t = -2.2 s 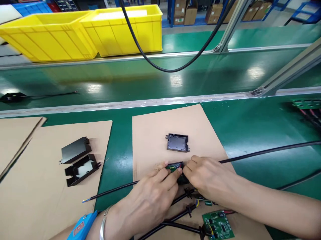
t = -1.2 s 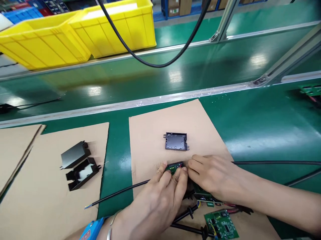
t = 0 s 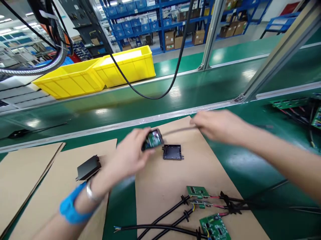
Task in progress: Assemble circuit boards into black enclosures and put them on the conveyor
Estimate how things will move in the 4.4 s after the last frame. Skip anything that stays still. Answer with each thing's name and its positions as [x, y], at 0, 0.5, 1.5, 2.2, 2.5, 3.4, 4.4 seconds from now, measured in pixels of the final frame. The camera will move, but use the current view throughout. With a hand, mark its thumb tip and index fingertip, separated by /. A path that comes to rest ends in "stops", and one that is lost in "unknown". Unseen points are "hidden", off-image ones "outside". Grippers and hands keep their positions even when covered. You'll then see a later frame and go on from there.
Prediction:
black enclosure with wired circuit board: [152, 139] [121, 109] stops
black plastic enclosure: [172, 152] [173, 158] [164, 178] [174, 179] stops
green circuit board with cables: [197, 191] [197, 192] [169, 173] [173, 179] stops
left hand: [152, 147]/[152, 128] [174, 172]/[176, 150] [170, 181]/[172, 174] [169, 191]/[168, 169] [157, 184]/[162, 185] [156, 187]/[159, 184] [156, 185]/[168, 177]
right hand: [199, 126]/[192, 125] [212, 200]/[213, 198] [178, 181]/[169, 177] [181, 176]/[179, 178] [179, 172]/[179, 179] [176, 173]/[176, 178] [177, 179]/[177, 179]

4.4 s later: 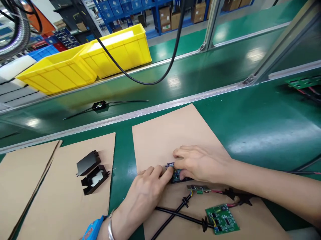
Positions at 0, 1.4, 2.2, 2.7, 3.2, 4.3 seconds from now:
black plastic enclosure: [176, 173] [180, 172] [176, 171] [178, 170] [179, 169] [146, 95]
green circuit board with cables: [175, 172] [180, 172] [177, 171] [178, 170] [179, 169] [146, 94]
left hand: [159, 180]/[172, 171] [182, 192]/[186, 178] [175, 182]/[181, 180] [175, 183]/[181, 180] [174, 183]/[184, 177] [144, 109]/[142, 90]
right hand: [181, 173]/[182, 172] [188, 186]/[179, 166] [202, 165]/[198, 170] [197, 163]/[198, 169] [195, 164]/[191, 165] [218, 90]/[216, 73]

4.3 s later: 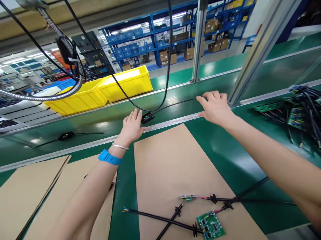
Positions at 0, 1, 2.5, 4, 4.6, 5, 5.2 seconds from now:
black plastic enclosure: [147, 118] [106, 129] stops
green circuit board with cables: [147, 117] [114, 125] stops
black plastic enclosure: hidden [144, 176] [158, 175] [162, 170] [161, 170] stops
green circuit board with cables: [189, 197] [190, 197] [160, 170] stops
left hand: [146, 128]/[145, 114] [150, 183]/[152, 176] [148, 178]/[157, 168] [152, 176]/[158, 178] [152, 179]/[157, 181] [152, 188]/[157, 174] [153, 183]/[159, 173]
right hand: [200, 114]/[197, 103] [198, 201]/[199, 202] [165, 166]/[162, 166] [169, 171]/[169, 175] [165, 173]/[168, 175] [166, 177]/[168, 181] [170, 174]/[165, 176]

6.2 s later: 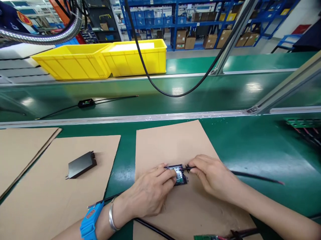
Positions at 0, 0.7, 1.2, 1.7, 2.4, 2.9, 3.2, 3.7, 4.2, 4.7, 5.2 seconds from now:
black plastic enclosure: [176, 175] [173, 174] [176, 173] [180, 178] [128, 104] stops
green circuit board with cables: [177, 175] [174, 174] [176, 172] [180, 177] [128, 103] stops
black plastic enclosure: [82, 165] [82, 165] [82, 165] [82, 165] [82, 165] [88, 161] [133, 169] [189, 190] [190, 192] [190, 190] [186, 188]
green circuit board with cables: [206, 238] [206, 238] [206, 238] [206, 238] [206, 238] [206, 238] [206, 238] [201, 213] [194, 210] [191, 203] [181, 190]
left hand: [167, 190]/[177, 183] [167, 193]/[178, 184] [173, 191]/[186, 175] [172, 189]/[175, 160] [163, 114]/[161, 98] [97, 164]/[91, 146] [141, 176]/[138, 153] outside/[201, 191] [173, 209]/[188, 184] [177, 222]/[188, 184] [184, 198]/[184, 193]
right hand: [196, 169]/[190, 172] [190, 169]/[192, 180] [193, 172]/[190, 177] [192, 175]/[189, 172] [213, 182]/[206, 184] [204, 112]/[206, 115] [198, 124]/[200, 128] [224, 227]/[210, 218] [214, 228]/[212, 214] [210, 202]/[210, 205] [196, 191]/[190, 193]

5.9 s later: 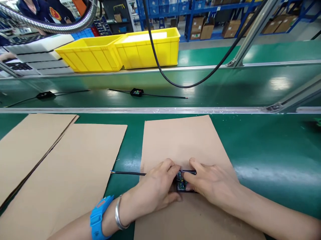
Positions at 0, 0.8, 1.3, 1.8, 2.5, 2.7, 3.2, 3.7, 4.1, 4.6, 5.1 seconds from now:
black plastic enclosure: [186, 181] [185, 180] [189, 183] [197, 185] [195, 184] [195, 184] [194, 184] [193, 182] [194, 183] [195, 178] [193, 176]
green circuit board with cables: [184, 181] [181, 178] [186, 183] [195, 184] [194, 184] [194, 184] [193, 184] [191, 183] [192, 182] [190, 176] [189, 174]
left hand: [176, 192]/[181, 172] [166, 183]/[172, 181] [174, 183]/[176, 185] [189, 197]/[199, 192] [186, 197]/[194, 193] [187, 198]/[195, 193] [183, 197]/[193, 194] [181, 197]/[192, 194] [185, 198]/[197, 194] [193, 203]/[206, 181] [185, 182]/[190, 161]
right hand: [190, 180]/[193, 182] [187, 182]/[190, 182] [180, 175]/[184, 169] [200, 199]/[193, 181] [222, 185]/[216, 193] [220, 184]/[220, 193] [214, 184]/[214, 196] [210, 185]/[213, 195] [217, 184]/[208, 188] [215, 182]/[208, 187] [229, 172]/[220, 171]

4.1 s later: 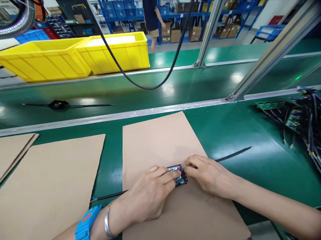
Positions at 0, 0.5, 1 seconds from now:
black plastic enclosure: [175, 175] [173, 171] [171, 169]
green circuit board with cables: [176, 175] [173, 170] [171, 169]
left hand: [168, 192]/[179, 185] [175, 194]/[184, 170] [167, 177]/[168, 157]
right hand: [194, 170]/[188, 176] [192, 169]/[188, 176] [201, 158]/[195, 159]

